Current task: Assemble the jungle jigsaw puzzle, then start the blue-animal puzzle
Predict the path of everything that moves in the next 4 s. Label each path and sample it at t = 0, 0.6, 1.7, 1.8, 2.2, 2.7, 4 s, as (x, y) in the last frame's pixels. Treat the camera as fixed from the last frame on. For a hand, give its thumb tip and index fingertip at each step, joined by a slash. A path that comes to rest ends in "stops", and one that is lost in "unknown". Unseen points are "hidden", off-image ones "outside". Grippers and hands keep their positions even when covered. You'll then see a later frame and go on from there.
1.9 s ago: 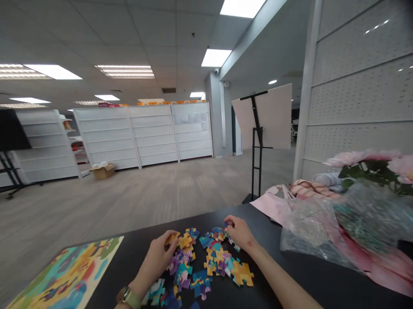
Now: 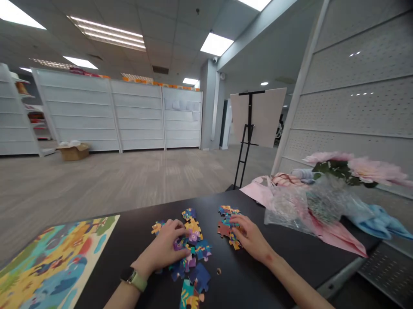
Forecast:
left hand: (189, 250)/(192, 236) (205, 281)/(215, 259) (172, 297)/(181, 265) (173, 296)/(182, 267) (176, 296)/(184, 270) (180, 301)/(188, 274) (219, 261)/(225, 260)
right hand: (235, 229)/(229, 226) (274, 242)/(269, 231) (278, 243)/(268, 231) (278, 248)/(266, 230) (262, 267)/(254, 255) (255, 267)/(247, 258) (259, 268)/(251, 266)

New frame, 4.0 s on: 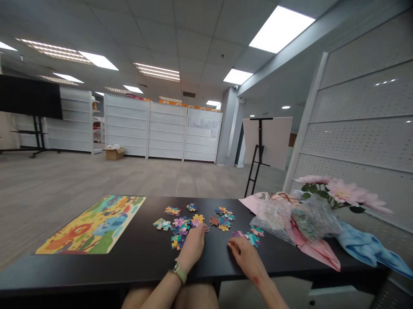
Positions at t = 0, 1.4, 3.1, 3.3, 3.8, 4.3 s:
left hand: (204, 228)/(209, 231) (198, 257)/(201, 243) unknown
right hand: (232, 244)/(228, 243) (201, 212)/(200, 213) (221, 232)/(221, 231) (227, 225)/(225, 226) (223, 226)/(225, 228) (230, 216)/(231, 217)

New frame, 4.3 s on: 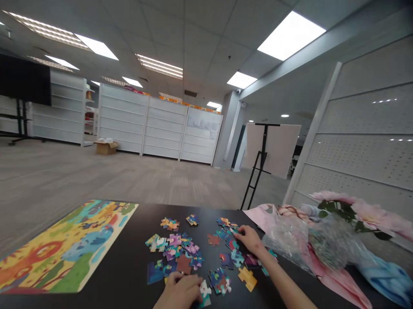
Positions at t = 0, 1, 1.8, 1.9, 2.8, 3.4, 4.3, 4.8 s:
teal rabbit-head puzzle piece: hidden (197, 288) (195, 299) (195, 296) (189, 301) (178, 291) (177, 306) (184, 300)
purple and teal rabbit puzzle piece: (204, 294) (184, 307) (184, 299) (184, 298) outside (193, 303) (194, 296) (202, 281)
left hand: (198, 305)/(203, 304) outside/(186, 305) outside/(187, 284) outside/(187, 277) outside/(192, 280) (171, 297)/(178, 291) outside/(183, 292) outside/(191, 289)
right hand: (238, 234)/(238, 234) (200, 294)/(200, 295) (199, 303)/(201, 299) (199, 300)/(200, 287) (205, 303)/(188, 292) outside/(198, 301) (200, 307)/(190, 295) (209, 289)/(200, 283)

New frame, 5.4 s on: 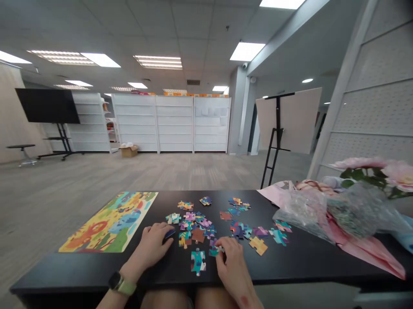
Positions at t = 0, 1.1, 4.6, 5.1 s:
yellow puzzle piece: (258, 245) (258, 245) hidden (259, 268)
white and green corner puzzle piece: hidden (219, 238) hidden (216, 257)
dark blue corner puzzle piece: (168, 234) (156, 237) stops
left hand: (170, 238)/(175, 231) (221, 242)/(218, 242) unknown
right hand: (223, 253)/(215, 250) (223, 240)/(223, 234) (238, 246)/(232, 232) (267, 281)/(265, 272)

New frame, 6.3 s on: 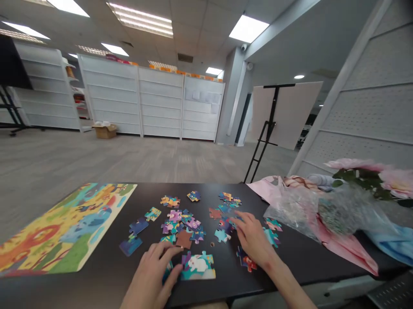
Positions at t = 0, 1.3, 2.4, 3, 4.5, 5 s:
teal rabbit-head puzzle piece: (172, 270) (144, 289) (154, 279) (175, 257) (171, 248) (171, 248)
purple and teal rabbit puzzle piece: (187, 266) hidden (193, 272) (193, 282) (186, 265) (186, 265)
white and green corner puzzle piece: (205, 266) hidden (211, 268) (207, 276) (201, 262) (201, 262)
light blue puzzle piece: (222, 235) (169, 273) (170, 272) (188, 254) (185, 245) (185, 245)
pink puzzle piece: (175, 215) (175, 215) (175, 215) (175, 215) (175, 215) (177, 207)
left hand: (178, 267)/(184, 253) outside/(150, 282) (154, 294)/(165, 277) (177, 268)/(184, 257) (179, 272)/(188, 256) (179, 225)/(183, 214)
right hand: (240, 228)/(229, 222) (163, 274)/(169, 262) (206, 292)/(199, 268) (207, 299)/(195, 287) (229, 252)/(226, 235) unknown

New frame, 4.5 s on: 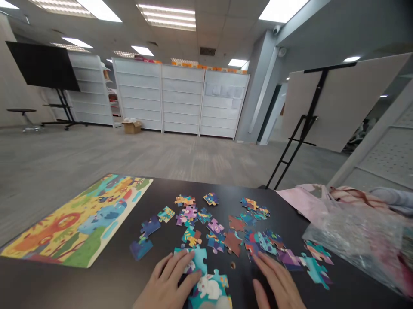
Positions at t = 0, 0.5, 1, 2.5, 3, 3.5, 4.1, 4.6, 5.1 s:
turquoise puzzle piece: (316, 270) (316, 270) (316, 270) (316, 270) (316, 270) (320, 287) (317, 283) (271, 273) (215, 267)
coral and green puzzle piece: (318, 251) (318, 251) (318, 251) hidden (328, 257) (334, 263) stops
indigo puzzle piece: (150, 226) (150, 226) hidden hidden hidden (159, 231) (156, 236) stops
pink puzzle piece: (190, 212) (191, 211) hidden (270, 282) stops
left hand: (191, 295)/(202, 275) (193, 235)/(197, 222) (183, 207)/(185, 210) unknown

